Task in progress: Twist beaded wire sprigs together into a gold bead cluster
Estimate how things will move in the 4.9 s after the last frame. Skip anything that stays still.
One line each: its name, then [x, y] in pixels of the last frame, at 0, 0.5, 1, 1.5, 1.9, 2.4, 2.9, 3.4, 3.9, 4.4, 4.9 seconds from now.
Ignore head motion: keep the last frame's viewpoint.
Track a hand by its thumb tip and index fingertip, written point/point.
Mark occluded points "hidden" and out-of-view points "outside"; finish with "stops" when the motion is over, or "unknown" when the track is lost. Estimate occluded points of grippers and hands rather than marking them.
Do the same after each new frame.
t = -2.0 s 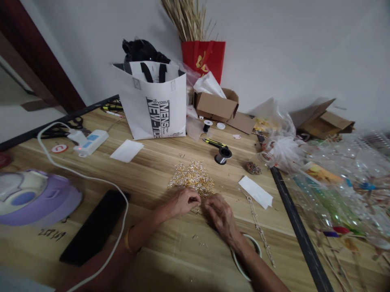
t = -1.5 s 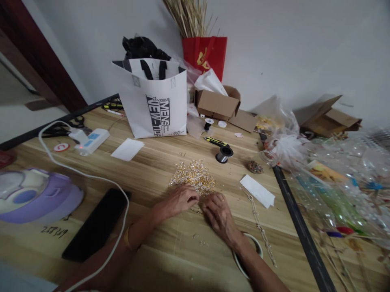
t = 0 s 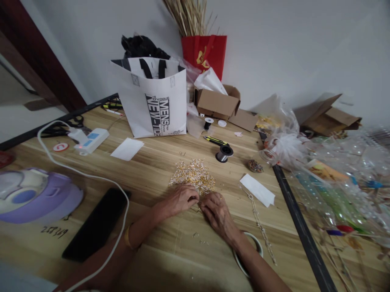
left hand: [198, 200]/[197, 203] [198, 200]/[198, 204] [198, 204]/[198, 208] [199, 208]/[197, 210] [200, 208]/[198, 210] [201, 207]/[198, 210] [200, 201]/[199, 204] [203, 200]/[203, 204] [202, 204]/[206, 200] [205, 198]/[203, 202] [207, 196]/[202, 201]
right hand: [203, 207]/[200, 210] [203, 206]/[200, 210] [202, 207]/[201, 211] [201, 208]/[197, 209] [200, 208]/[200, 212] [199, 209]/[199, 210] [202, 204]/[202, 207] [204, 203]/[205, 208] [208, 201]/[208, 205] stops

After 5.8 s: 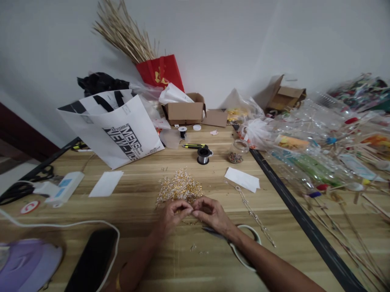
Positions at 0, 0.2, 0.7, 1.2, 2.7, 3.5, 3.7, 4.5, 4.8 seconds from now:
gold beaded wire strand: [191, 222] [190, 223] [191, 222] [190, 223] [191, 223] [198, 220] [199, 220] [198, 223] [194, 225]
left hand: [193, 209]/[192, 214] [194, 210]/[193, 214] [192, 208]/[192, 212] [194, 210]/[193, 213] [191, 209]/[191, 213] [196, 218]/[198, 219] [199, 223]/[200, 223] [198, 224]/[199, 227] [192, 212]/[195, 215]
right hand: [194, 214]/[194, 211] [193, 214]/[195, 213] [196, 211]/[197, 213] [196, 211]/[197, 214] [197, 210]/[196, 213] [201, 201]/[200, 202] [203, 198]/[203, 202] stops

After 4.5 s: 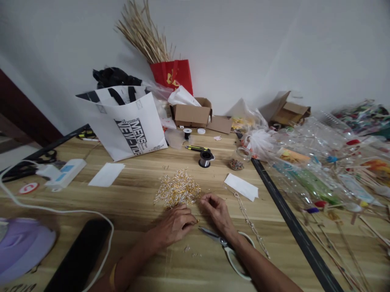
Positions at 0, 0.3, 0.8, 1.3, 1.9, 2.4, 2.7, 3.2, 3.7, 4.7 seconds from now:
left hand: [194, 225]/[195, 228] [189, 212]/[192, 215] [193, 208]/[197, 211] [189, 200]/[192, 203] [191, 199]/[191, 204] [185, 199]/[189, 203] [184, 199]/[188, 201] [189, 201]/[187, 206] [189, 200]/[191, 202] [195, 200]/[192, 203]

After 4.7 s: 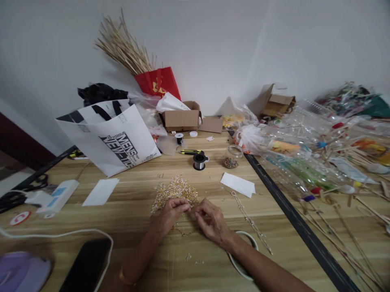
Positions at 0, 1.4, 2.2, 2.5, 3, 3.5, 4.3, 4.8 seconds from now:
gold beaded wire strand: [186, 234] [186, 234] [186, 234] [186, 234] [194, 230] [190, 229] [191, 225] [191, 223]
thin wire sprig with small beads: [192, 208] [193, 209] [195, 209] [196, 210] [200, 201] [202, 201] [204, 198] [205, 197]
left hand: [191, 207]/[189, 209] [193, 211]/[192, 212] [195, 209]/[195, 211] [195, 210]/[196, 212] [193, 227]/[195, 230] [189, 225]/[189, 229] [186, 230]/[192, 229] [189, 226]/[192, 230]
right hand: [198, 214]/[197, 217] [196, 214]/[195, 218] [195, 212]/[194, 211] [195, 213]/[194, 211] [202, 203]/[202, 206] [203, 201]/[203, 204] [205, 198]/[205, 201] [206, 197]/[206, 201]

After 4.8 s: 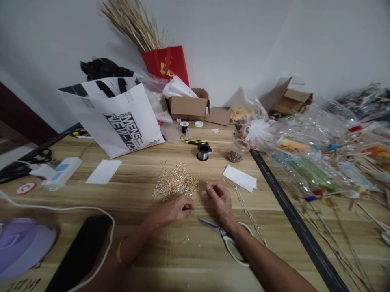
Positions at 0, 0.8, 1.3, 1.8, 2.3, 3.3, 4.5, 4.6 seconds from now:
left hand: [189, 212]/[191, 216] [196, 207]/[191, 212] [196, 206]/[191, 212] [197, 207]/[191, 213] [196, 208]/[191, 213] [197, 205]/[191, 213] stops

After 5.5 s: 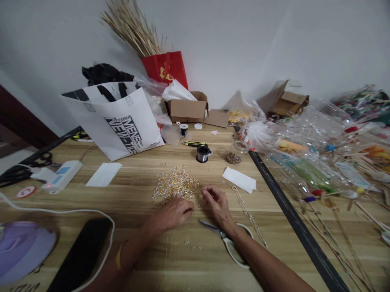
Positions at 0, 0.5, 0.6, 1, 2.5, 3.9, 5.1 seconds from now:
gold beaded wire strand: [191, 213] [183, 215] [183, 215] [183, 215] [183, 215] [183, 215] [189, 214]
left hand: [191, 212]/[190, 218] [187, 200]/[189, 202] [185, 192]/[186, 195] [180, 190]/[182, 191] [186, 198]/[186, 201] [184, 198]/[188, 199] [183, 212]/[189, 219]
right hand: [204, 192]/[203, 194] [201, 194]/[198, 194] [201, 195]/[198, 196] [200, 197]/[198, 201] [199, 198]/[198, 201] [201, 196]/[199, 200] [209, 187]/[210, 191]

